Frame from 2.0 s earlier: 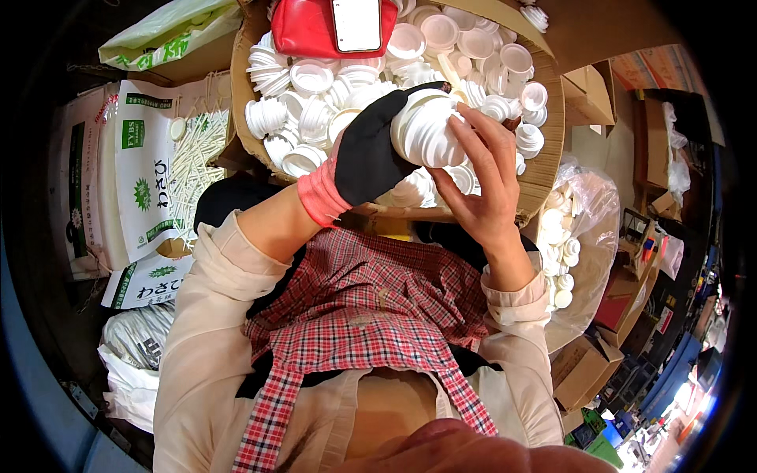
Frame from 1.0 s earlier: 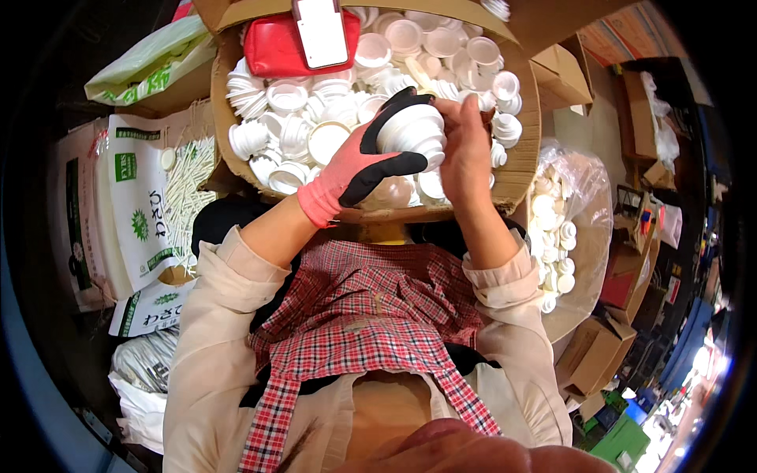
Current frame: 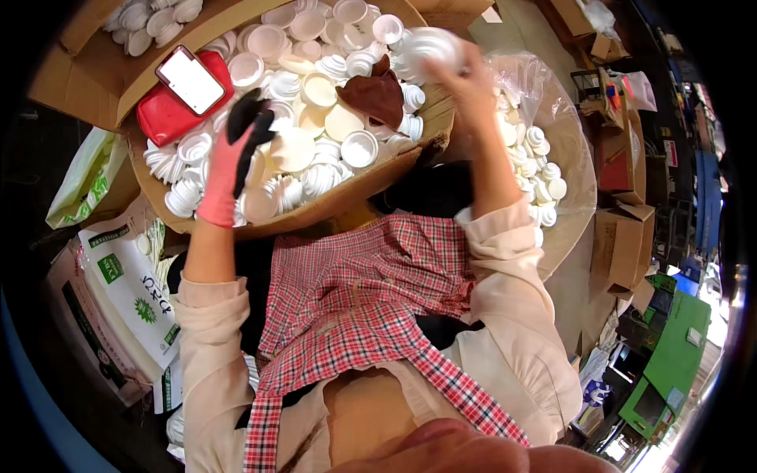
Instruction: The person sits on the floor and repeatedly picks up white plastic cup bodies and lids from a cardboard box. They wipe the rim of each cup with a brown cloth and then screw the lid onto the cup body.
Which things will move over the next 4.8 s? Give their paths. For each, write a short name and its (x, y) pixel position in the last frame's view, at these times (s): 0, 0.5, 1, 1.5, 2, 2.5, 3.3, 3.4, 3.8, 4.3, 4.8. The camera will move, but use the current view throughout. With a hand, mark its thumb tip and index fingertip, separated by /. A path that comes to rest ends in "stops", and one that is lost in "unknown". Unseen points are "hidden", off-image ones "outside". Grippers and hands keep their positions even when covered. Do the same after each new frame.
shallow cream plastic cup: (241, 163) (246, 161) (172, 139) (190, 126) (219, 127) (221, 119) (218, 138) (218, 139) (228, 137) (216, 140) (266, 118)
white ribbed plastic lid: hidden hidden hidden (293, 62) (282, 156) (266, 166) (249, 126) (247, 130) (243, 129) (244, 125) (284, 110)
left hand: (264, 121)/(264, 98) (240, 151)/(222, 137) (184, 136)/(195, 95) (158, 126)/(209, 80) (243, 135)/(221, 95) (245, 125)/(239, 84) (254, 140)/(234, 97) (253, 142)/(236, 99) (251, 136)/(238, 95) (251, 137)/(239, 90) (281, 134)/(269, 103)
right hand: (425, 75)/(438, 58) (473, 96)/(476, 87) (301, 70)/(302, 51) (300, 74)/(302, 48) (320, 162)/(265, 151) (296, 191)/(255, 135) (265, 154)/(252, 88) (259, 158)/(242, 98) (258, 158)/(240, 103) (247, 155)/(243, 88) (279, 76)/(276, 90)

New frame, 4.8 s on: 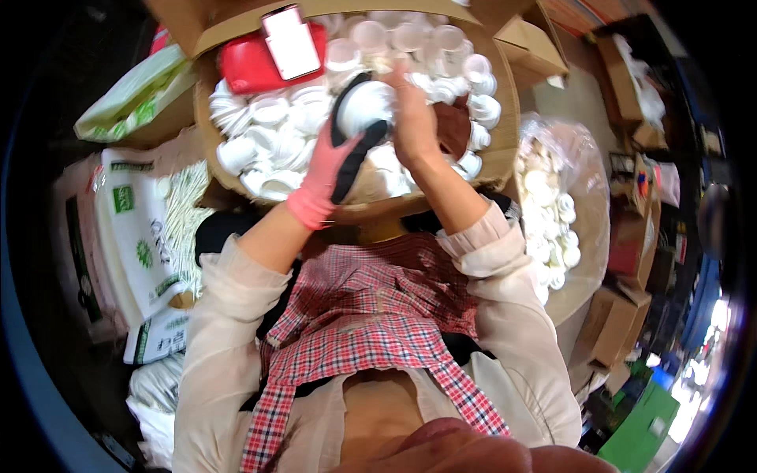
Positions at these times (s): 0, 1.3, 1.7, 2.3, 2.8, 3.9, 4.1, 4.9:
shallow cream plastic cup: hidden (333, 130) (333, 110) (330, 103) (336, 108) (348, 114) (368, 124) (353, 115)
white ribbed plastic lid: hidden hidden hidden (422, 91) (393, 108) (367, 115) (385, 122) (364, 119)
left hand: (367, 129)/(358, 97) (292, 99)/(344, 95) (361, 127)/(349, 77) (366, 134)/(339, 75) (373, 138)/(335, 79) (370, 126)/(366, 82) (392, 139)/(384, 89) (345, 113)/(364, 88)
right hand: (384, 76)/(367, 87) (420, 101)/(413, 74) (485, 113)/(477, 94) (445, 117)/(436, 61) (396, 141)/(398, 80) (368, 134)/(384, 75) (428, 70)/(377, 96) (366, 150)/(368, 86)

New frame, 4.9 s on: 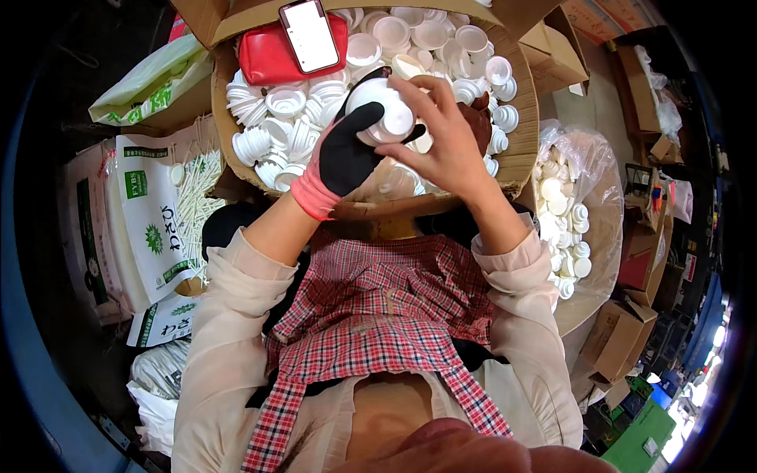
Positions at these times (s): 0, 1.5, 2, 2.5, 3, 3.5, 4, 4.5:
shallow cream plastic cup: hidden hidden (378, 135) (327, 94) (334, 85) (349, 97) (362, 107) (355, 107)
white ribbed plastic lid: hidden hidden hidden hidden (406, 83) (401, 102) (381, 110) (374, 109)
left hand: (368, 109)/(389, 85) (314, 83)/(328, 74) (321, 86)/(334, 78) (311, 91)/(341, 67) (292, 74)/(351, 52) (377, 116)/(360, 70) (325, 84)/(374, 61) (375, 123)/(376, 64)
right hand: (387, 147)/(394, 82) (558, 213)/(571, 212) (384, 157)/(377, 111) (396, 99)/(399, 83) (422, 104)/(435, 82) (397, 141)/(415, 72) (380, 148)/(393, 87) (380, 146)/(386, 87)

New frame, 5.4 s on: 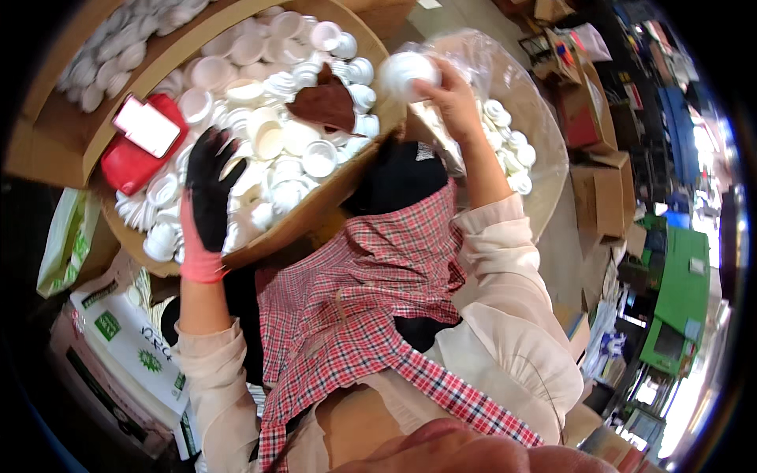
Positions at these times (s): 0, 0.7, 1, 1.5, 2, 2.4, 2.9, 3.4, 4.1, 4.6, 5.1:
brown cloth: (323, 103) (323, 103) (323, 103) (323, 103) (323, 103) (323, 103) (295, 107) (236, 132) (243, 132) (301, 121) (311, 122)
shallow cream plastic cup: hidden (257, 127) (257, 127) (218, 151) (197, 160) (205, 154) (241, 141) (249, 147) (238, 147) (175, 148) (201, 134)
round white plastic piece: hidden hidden hidden hidden (289, 105) (199, 185) (131, 281) stops
left hand: (198, 171)/(211, 133) (205, 164)/(211, 141) (188, 160)/(197, 138) (155, 163)/(213, 123) (158, 197)/(181, 137) (201, 153)/(199, 128) (261, 155)/(214, 125) (240, 149)/(231, 124) (243, 152)/(234, 129) (158, 152)/(168, 123) (142, 154)/(178, 113)
right hand: (413, 82)/(420, 59) (430, 113)/(431, 104) (308, 129)/(290, 128) (298, 118)/(292, 103) (264, 121)/(278, 111) (303, 127)/(298, 111) (312, 86)/(314, 76) (253, 122)/(242, 110) (263, 138)/(251, 128) (301, 103)/(304, 91) (322, 78)/(308, 64)

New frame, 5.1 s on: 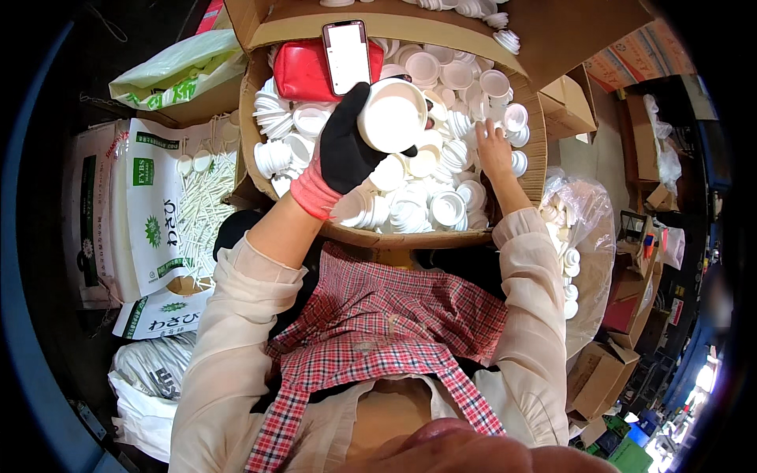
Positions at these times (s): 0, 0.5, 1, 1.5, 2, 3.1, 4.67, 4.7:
brown cloth: (490, 188) (506, 200) stops
shallow cream plastic cup: (393, 115) (382, 121) (401, 137) (385, 133) (396, 153) (400, 163) hidden hidden
white ribbed plastic lid: hidden (438, 186) (404, 201) (462, 146) (441, 166) (414, 165) hidden hidden
left hand: (357, 89)/(399, 85) (384, 125)/(411, 92) (367, 108)/(422, 108) (336, 86)/(406, 88) (376, 118)/(420, 115) (390, 122)/(431, 132) (379, 127)/(389, 121) (371, 124)/(381, 116)
right hand: (482, 141)/(481, 122) (450, 209)/(440, 169) (419, 226)/(403, 182) (468, 187)/(477, 121) (435, 180)/(449, 144) (432, 197)/(417, 156) (548, 220)/(558, 223) (549, 207)/(556, 205)

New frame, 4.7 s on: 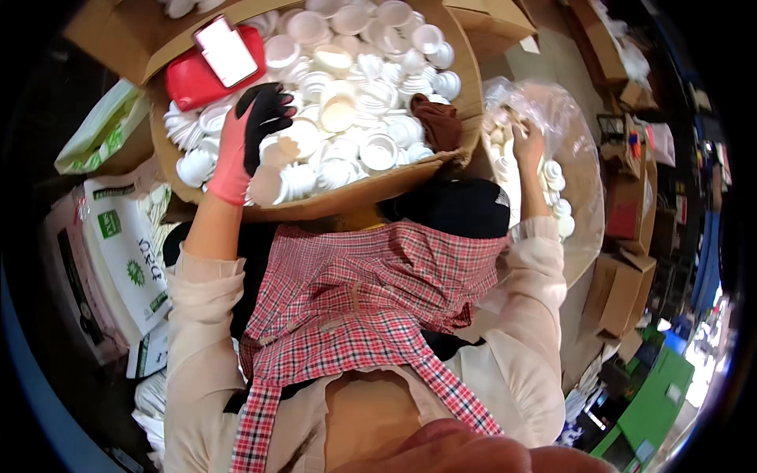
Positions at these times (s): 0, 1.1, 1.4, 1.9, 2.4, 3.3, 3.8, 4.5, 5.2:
brown cloth: (436, 123) (441, 122) (394, 107) (320, 100) (303, 156) (356, 147) stops
shallow cream plastic cup: (338, 112) (324, 115) (335, 109) (329, 113) (316, 96) (285, 86) (269, 92) (299, 95) (303, 108)
white ribbed plastic lid: hidden hidden hidden hidden hidden (442, 80) (357, 85) (330, 142) (326, 111)
left hand: (267, 99)/(278, 87) (284, 78)/(344, 91) (290, 79)/(350, 82) (313, 90)/(337, 80) (315, 115)/(314, 83) (225, 73)/(288, 48) (280, 111)/(260, 52) (282, 93)/(283, 58) (287, 87)/(304, 65)
right hand: (512, 124)/(521, 121) (455, 137)/(448, 110) (405, 120)/(410, 89) (345, 103)/(336, 84) (304, 156)/(304, 126) (439, 93)/(443, 68) (381, 108)/(366, 55) (352, 162)/(312, 132) (333, 146)/(327, 76)

